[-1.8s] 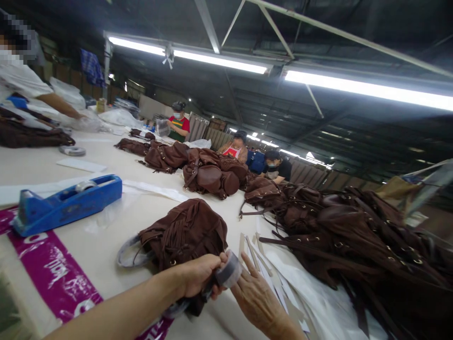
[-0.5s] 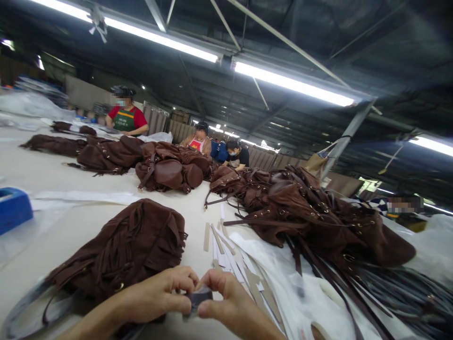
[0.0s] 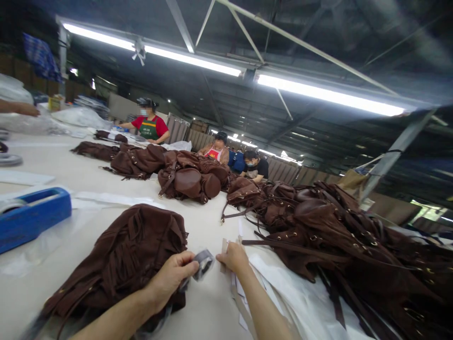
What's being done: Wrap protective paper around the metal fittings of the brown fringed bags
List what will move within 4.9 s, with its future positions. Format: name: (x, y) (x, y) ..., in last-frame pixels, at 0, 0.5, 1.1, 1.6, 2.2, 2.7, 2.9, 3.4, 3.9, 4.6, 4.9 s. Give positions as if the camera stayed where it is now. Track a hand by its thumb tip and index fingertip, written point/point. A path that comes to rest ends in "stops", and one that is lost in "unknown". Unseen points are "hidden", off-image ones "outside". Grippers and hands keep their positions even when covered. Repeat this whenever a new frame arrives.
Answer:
rolled paper-wrapped strap: (203, 262) (200, 262) (200, 265) (204, 271) (205, 279) (207, 290) (208, 287) (207, 294) (206, 322) stops
cardboard strip: hidden (245, 323) outside outside stops
cardboard strip with white back: hidden hidden (253, 332) (252, 327) (220, 314) (206, 322) (205, 309) (196, 318) (197, 314) (201, 335) (202, 335)
left hand: (204, 264)/(200, 272) (200, 261)/(200, 271) (200, 268)/(201, 273) (202, 272)/(201, 278) (202, 285)/(202, 287) (201, 300)/(200, 301) (201, 297)/(202, 299) (202, 300)/(200, 302) (201, 336)/(197, 338) (197, 335)/outside (200, 336)/(203, 336)
right hand: (221, 245)/(224, 249) (224, 252)/(229, 264) outside (249, 323)/(251, 318) (227, 314)/(236, 339) (204, 295)/(203, 304) (202, 292)/(205, 292) outside/(218, 306) (204, 334)/outside (207, 328)/(208, 336) (208, 327)/(212, 335)

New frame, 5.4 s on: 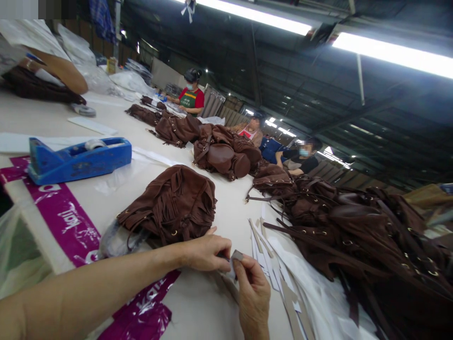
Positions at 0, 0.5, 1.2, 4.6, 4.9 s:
left hand: (229, 271)/(226, 264) (227, 267)/(227, 264) (228, 265)/(224, 271) (237, 258)/(235, 256) (235, 257)/(235, 257)

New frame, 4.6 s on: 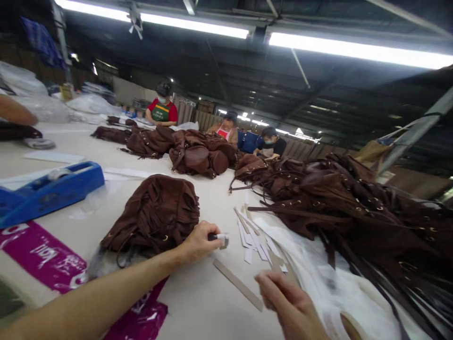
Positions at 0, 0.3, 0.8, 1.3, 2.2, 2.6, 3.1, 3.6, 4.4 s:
left hand: (223, 243)/(221, 243) (221, 242)/(221, 243) (220, 241)/(221, 241) (219, 240)/(221, 242) (221, 237)/(221, 240) (220, 238)/(221, 240) (220, 238)/(221, 241) (219, 239)/(221, 242) (220, 232)/(218, 236)

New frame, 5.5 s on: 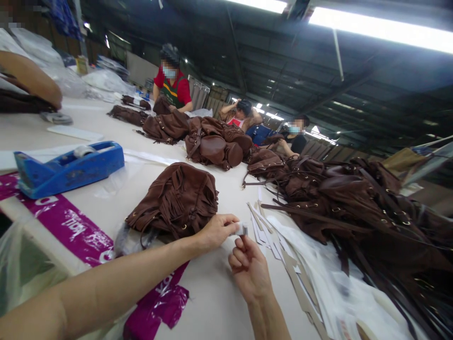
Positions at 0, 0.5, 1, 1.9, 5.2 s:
brown fringed bag: (176, 200) (176, 200) (176, 200) (206, 192) (217, 202)
rolled paper-wrapped strap: (241, 230) (238, 229) (237, 218) (234, 197) (234, 197)
long paper-wrapped strap: (127, 240) (127, 240) (127, 240) (127, 240) (212, 275)
left hand: (240, 229)/(243, 232) (240, 233)/(237, 228) (244, 241)/(244, 245) (201, 201)/(204, 198) (184, 238)/(194, 231)
right hand: (244, 235)/(243, 243) (244, 232)/(239, 243) (246, 237)/(242, 251) (209, 237)/(198, 232) (215, 290)/(211, 280)

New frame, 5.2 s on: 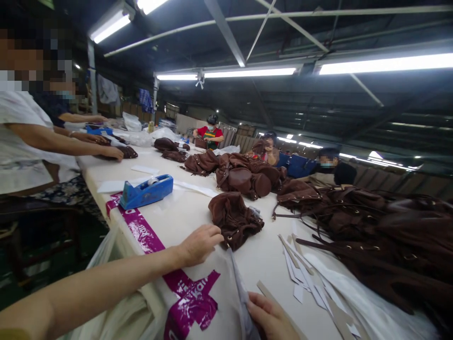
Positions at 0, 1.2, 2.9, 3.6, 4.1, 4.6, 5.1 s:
long paper-wrapped strap: (239, 288) (247, 277) (283, 330) (277, 271) (275, 251) (294, 280) (265, 266)
left hand: (215, 250)/(224, 246) (234, 245)/(231, 244) (218, 192)/(215, 180) (244, 232)/(257, 236) (249, 252)/(258, 249) (275, 295)/(271, 292) (232, 237)/(235, 244)
right hand: (241, 299)/(238, 295) (240, 290)/(245, 306) outside outside outside (447, 275)/(440, 251) outside

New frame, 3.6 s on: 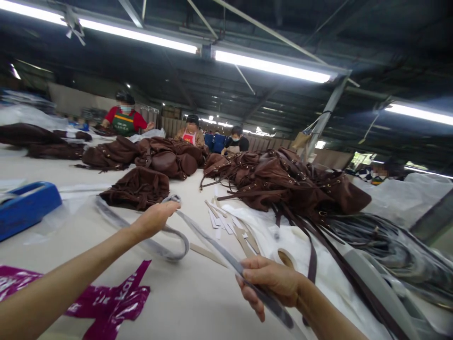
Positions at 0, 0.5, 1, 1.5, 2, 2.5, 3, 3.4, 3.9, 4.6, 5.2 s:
long paper-wrapped strap: (195, 231) (189, 217) (200, 231) (186, 233) (169, 222) (173, 231) (170, 230) (169, 234) (150, 250) (146, 253) (150, 242)
left hand: (168, 214)/(180, 212) (175, 229)/(182, 223) (193, 249)/(190, 250) (154, 225)/(157, 229) (206, 250)/(216, 231) (216, 260)/(215, 264) (210, 271)/(212, 272) (209, 270)/(211, 273) (218, 283)/(213, 278) (210, 277)/(213, 274) (211, 275)/(216, 275)
right hand: (243, 274)/(243, 286) (266, 210)/(258, 213) (254, 188)/(256, 177) (255, 284)/(253, 286) (214, 266)/(214, 265) (224, 255)/(226, 251) (221, 275)/(221, 275) (221, 275)/(220, 274) (213, 269)/(217, 264) (223, 270)/(222, 272) (226, 271)/(210, 279)

